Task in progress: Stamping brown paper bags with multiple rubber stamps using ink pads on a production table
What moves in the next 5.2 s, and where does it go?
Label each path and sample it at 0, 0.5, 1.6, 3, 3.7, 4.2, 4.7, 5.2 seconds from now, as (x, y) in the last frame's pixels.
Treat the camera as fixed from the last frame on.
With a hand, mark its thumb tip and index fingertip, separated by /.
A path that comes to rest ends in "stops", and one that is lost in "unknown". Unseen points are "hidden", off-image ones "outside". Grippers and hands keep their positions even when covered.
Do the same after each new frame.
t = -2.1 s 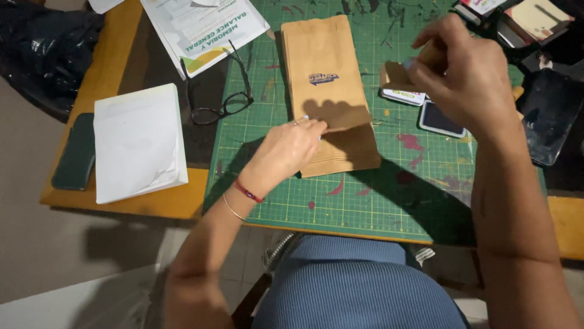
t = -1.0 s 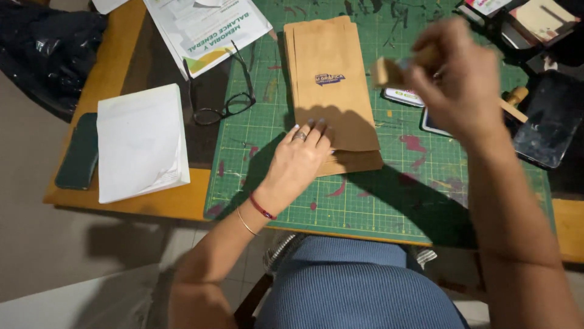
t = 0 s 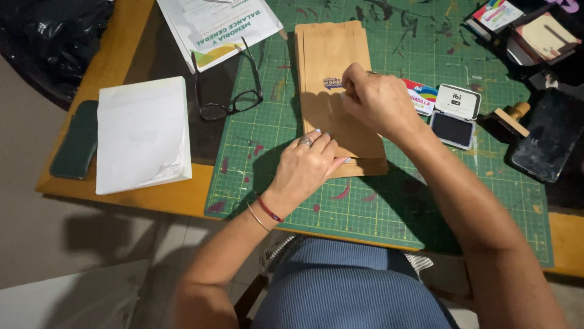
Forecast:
wooden rubber stamp: (350, 101) (334, 103) (392, 73) (467, 97) (450, 121) stops
brown paper bag: (338, 90) (338, 90) (338, 90) (338, 90) (345, 94) (312, 78) (237, 108) (234, 108)
left hand: (347, 159)/(335, 144) (345, 157)/(334, 144) (305, 130)/(301, 110) (274, 137)/(280, 111) (346, 161)/(351, 147) (310, 120)/(328, 104) (238, 168)/(247, 166) (340, 168)/(344, 137)
right hand: (348, 100)/(352, 85) (333, 102)/(344, 94) (409, 65)/(416, 49) (479, 90)/(488, 80) (463, 111)/(472, 108) (460, 116)/(471, 114) (462, 116)/(473, 110) (458, 116)/(472, 107)

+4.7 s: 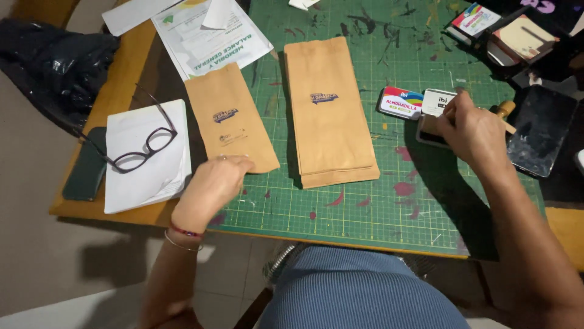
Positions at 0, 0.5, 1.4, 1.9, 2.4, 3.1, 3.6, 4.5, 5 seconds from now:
wooden rubber stamp: (433, 126) (432, 124) (425, 108) (325, 110) (320, 120) (324, 108) (445, 105) (433, 126) (437, 125)
brown paper bag: (328, 106) (328, 106) (328, 106) (328, 106) (328, 106) (328, 106) (323, 104) (210, 125) (214, 122)
left hand: (234, 179)/(243, 177) (328, 172)/(330, 143) (332, 167)/(333, 149) (333, 168)/(327, 162) (331, 164)/(333, 155) (327, 162)/(331, 159) (323, 162)/(332, 154) (230, 172)/(236, 166) (270, 174)/(270, 151)
right hand: (445, 117)/(456, 111) (442, 117)/(454, 107) (436, 104)/(451, 100) (323, 108)/(334, 102) (319, 117)/(329, 108) (331, 103)/(337, 90) (460, 97)/(467, 94) (444, 120)/(455, 116) (396, 121)/(408, 91)

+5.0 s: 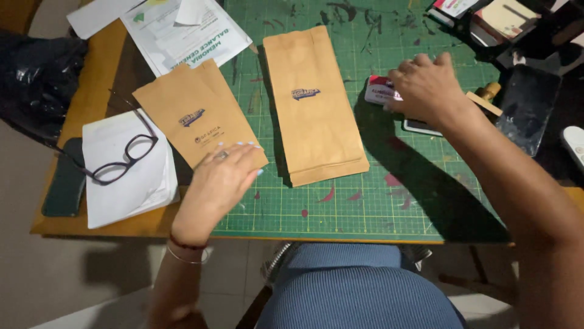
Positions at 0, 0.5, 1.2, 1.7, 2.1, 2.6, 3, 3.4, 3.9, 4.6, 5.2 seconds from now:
wooden rubber stamp: (425, 110) (429, 108) (429, 110) (421, 110) (343, 104) (307, 110) (305, 112) (305, 112) (303, 113) (388, 88) (444, 127)
brown paper bag: (311, 101) (311, 101) (311, 101) (311, 101) (311, 101) (311, 101) (311, 101) (311, 101) (311, 101) (306, 94) (203, 120)
left hand: (258, 172)/(256, 149) (273, 178)/(274, 158) (321, 163)/(319, 138) (318, 161)/(319, 146) (315, 157)/(320, 148) (311, 159)/(319, 152) (310, 158)/(318, 150) (310, 158)/(317, 150) (309, 157)/(314, 152) (311, 152)/(319, 138) (233, 166)/(236, 150)
right hand: (384, 109)/(394, 77) (392, 81)/(390, 77) (429, 103)/(454, 92) (431, 105)/(445, 96) (338, 101)/(343, 88) (309, 110)/(310, 95) (308, 110)/(308, 95) (307, 115)/(308, 97) (307, 118)/(308, 99) (398, 84)/(407, 67) (452, 128)/(466, 112)

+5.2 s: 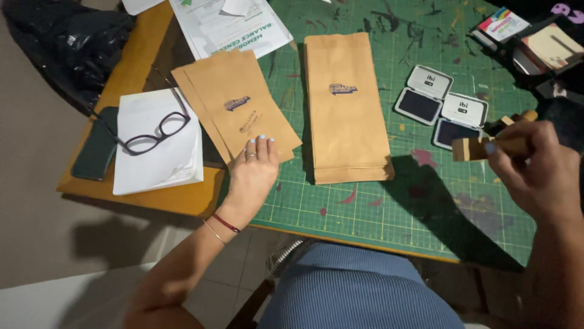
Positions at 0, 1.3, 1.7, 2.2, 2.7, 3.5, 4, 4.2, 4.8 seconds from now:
wooden rubber stamp: (479, 148) (375, 111) (341, 114) (347, 107) (454, 133) stops
left hand: (264, 156)/(269, 141) (347, 168)/(354, 158) (340, 160)/(346, 159) (338, 162)/(346, 161) (343, 159)/(346, 163) (344, 163)/(350, 158) (340, 161)/(350, 156) (341, 164)/(350, 156) (347, 166)/(352, 156)
right hand: (492, 149)/(509, 135) (379, 108)/(387, 91) (341, 111)/(348, 98) (353, 103)/(360, 89) (466, 126)/(480, 113) (535, 131)/outside outside outside outside

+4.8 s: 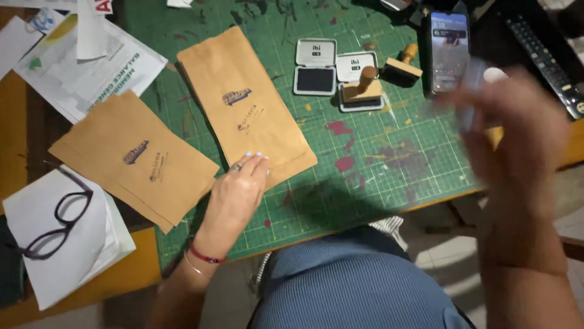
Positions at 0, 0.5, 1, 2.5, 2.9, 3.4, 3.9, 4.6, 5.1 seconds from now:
left hand: (264, 173)/(265, 161) (265, 172)/(265, 161) (259, 176)/(267, 160) (261, 173)/(267, 161) (260, 172)/(267, 161) (259, 174)/(268, 160) (254, 176)/(263, 160) (164, 178)/(189, 133) (268, 172)/(224, 131)
right hand: (465, 109)/(443, 103) (463, 38)/outside (468, 65)/(468, 19) (513, 73)/(529, 19) (505, 80)/(519, 30) (381, 88)/(360, 69) (344, 92)/(338, 55) (385, 87)/(333, 66) (314, 144)/(328, 63)

